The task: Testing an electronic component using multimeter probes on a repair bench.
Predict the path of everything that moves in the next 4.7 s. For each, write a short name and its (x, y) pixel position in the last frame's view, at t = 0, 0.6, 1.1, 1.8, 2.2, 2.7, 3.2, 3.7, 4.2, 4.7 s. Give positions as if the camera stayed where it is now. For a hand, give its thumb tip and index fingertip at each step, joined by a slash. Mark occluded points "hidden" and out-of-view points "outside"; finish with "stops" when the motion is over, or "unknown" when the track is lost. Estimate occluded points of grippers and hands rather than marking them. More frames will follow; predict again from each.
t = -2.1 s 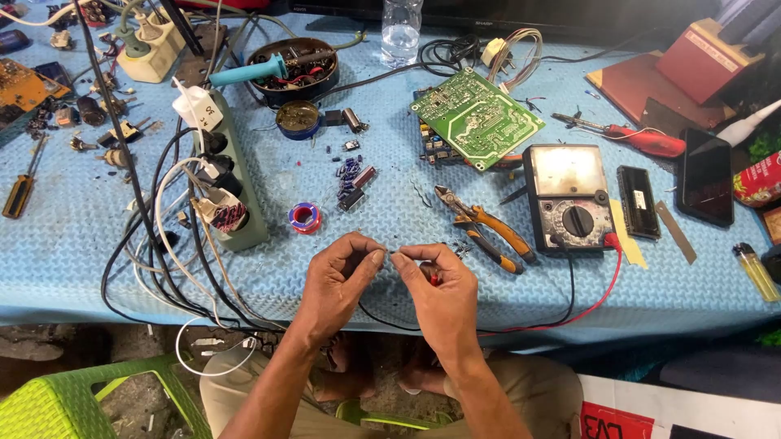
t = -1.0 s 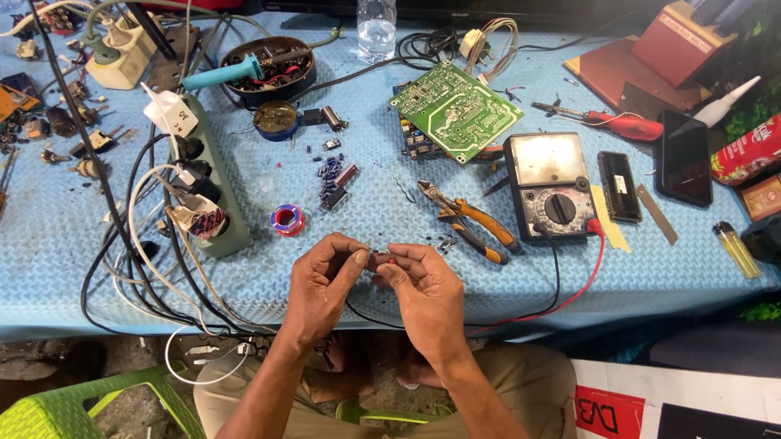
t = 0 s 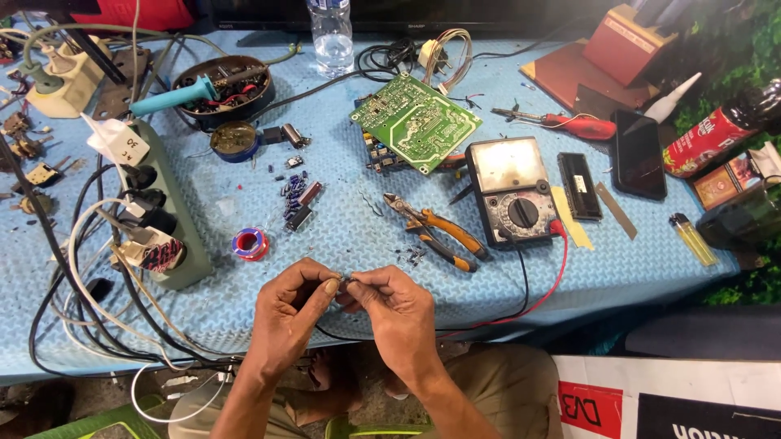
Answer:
tiny black electronic component: (344, 280) (346, 279) (343, 278) (343, 277) (339, 279) (330, 270) (332, 272) (335, 276) (344, 278) (346, 265)
red multimeter probe: hidden hidden (386, 294) (383, 298) (378, 300) hidden hidden hidden (365, 314) hidden
left hand: (332, 283)/(339, 285) (334, 284)/(339, 289) (333, 284)/(339, 287) (333, 286)/(342, 277) (334, 281)/(338, 286) (320, 271)/(327, 275) (320, 274)/(329, 276) (324, 275)/(333, 281) (336, 282)/(339, 287) (338, 269)/(341, 277)
right hand: (352, 290)/(350, 280) (350, 288)/(352, 279) (349, 287)/(351, 285) (347, 286)/(351, 284) (340, 291)/(341, 286) (358, 291)/(351, 257) (341, 293)/(339, 276) (347, 289)/(341, 281) (356, 281)/(350, 277) (365, 383)/(351, 382)

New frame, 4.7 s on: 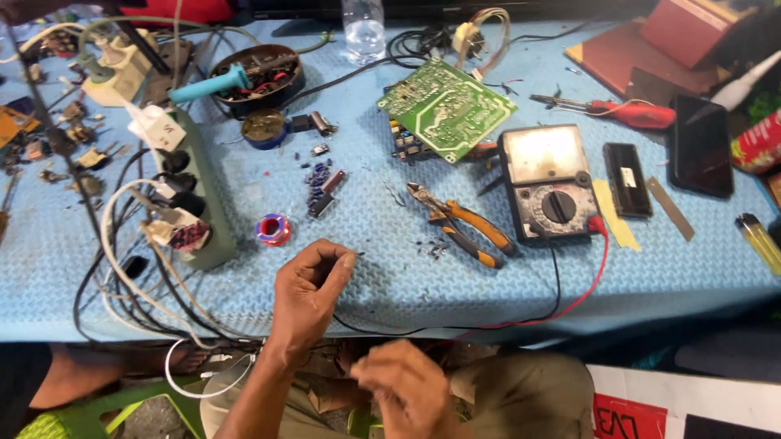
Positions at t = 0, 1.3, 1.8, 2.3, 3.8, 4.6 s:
tiny black electronic component: (360, 254) (379, 253) (381, 258) (379, 256) (371, 261) (372, 269)
red multimeter probe: hidden hidden hidden hidden (411, 402) (415, 302)
black multimeter probe: (321, 272) (341, 264) (342, 268) (339, 265) (332, 271) (331, 278)
left hand: (351, 258)/(354, 266) (368, 253)/(371, 256) (371, 262)/(372, 269) (369, 259)/(368, 265) (361, 263)/(360, 269) (362, 265)/(367, 272)

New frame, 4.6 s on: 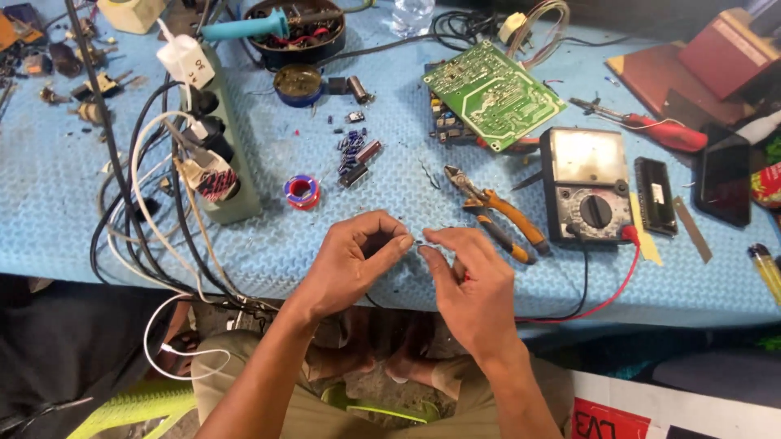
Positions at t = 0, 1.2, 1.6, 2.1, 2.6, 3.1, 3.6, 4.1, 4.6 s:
tiny black electronic component: (419, 241) (414, 233) (413, 236) (409, 235) (405, 234) (411, 242) (473, 230) hidden hidden
black multimeter probe: (373, 245) (374, 238) (371, 241) (368, 239) (365, 241) (364, 244) (362, 238) (381, 267) (434, 364)
left hand: (409, 236)/(412, 244) (405, 234)/(410, 240) (406, 237)/(405, 244) (402, 234)/(400, 240) (399, 236)/(403, 240) (398, 243)/(397, 249) (390, 238)/(393, 237) (415, 270)/(416, 271) (429, 390)/(422, 389)
right hand: (429, 246)/(426, 238) (423, 251)/(417, 241) (421, 257)/(418, 240) (441, 261)/(432, 226) (412, 260)/(417, 231) (419, 253)/(418, 247) (481, 243)/(480, 234) (474, 356)/(461, 325) (461, 385)/(452, 388)

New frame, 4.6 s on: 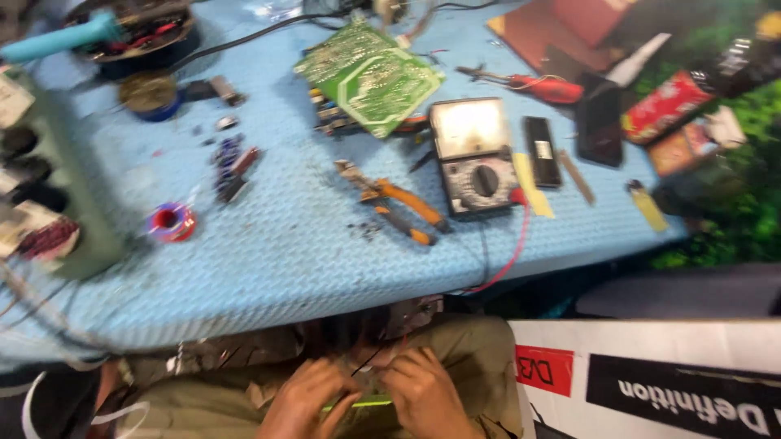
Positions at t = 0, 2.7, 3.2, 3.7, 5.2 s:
brown cylindrical capacitor: (245, 162) (245, 162) (245, 162) (248, 163) (202, 102)
left hand: (360, 393)/(352, 394) (392, 398)/(374, 397) (277, 302)/(295, 285) (229, 194)/(226, 192) (177, 232)/(177, 198)

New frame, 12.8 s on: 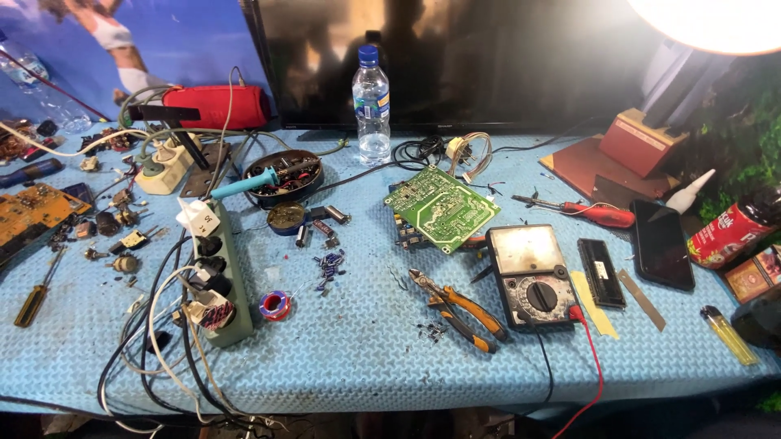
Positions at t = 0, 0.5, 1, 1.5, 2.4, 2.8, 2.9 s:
black multimeter probe: hidden hidden hidden (384, 435) outside stops
small dark capacitor: hidden hidden outside (382, 437) outside stops

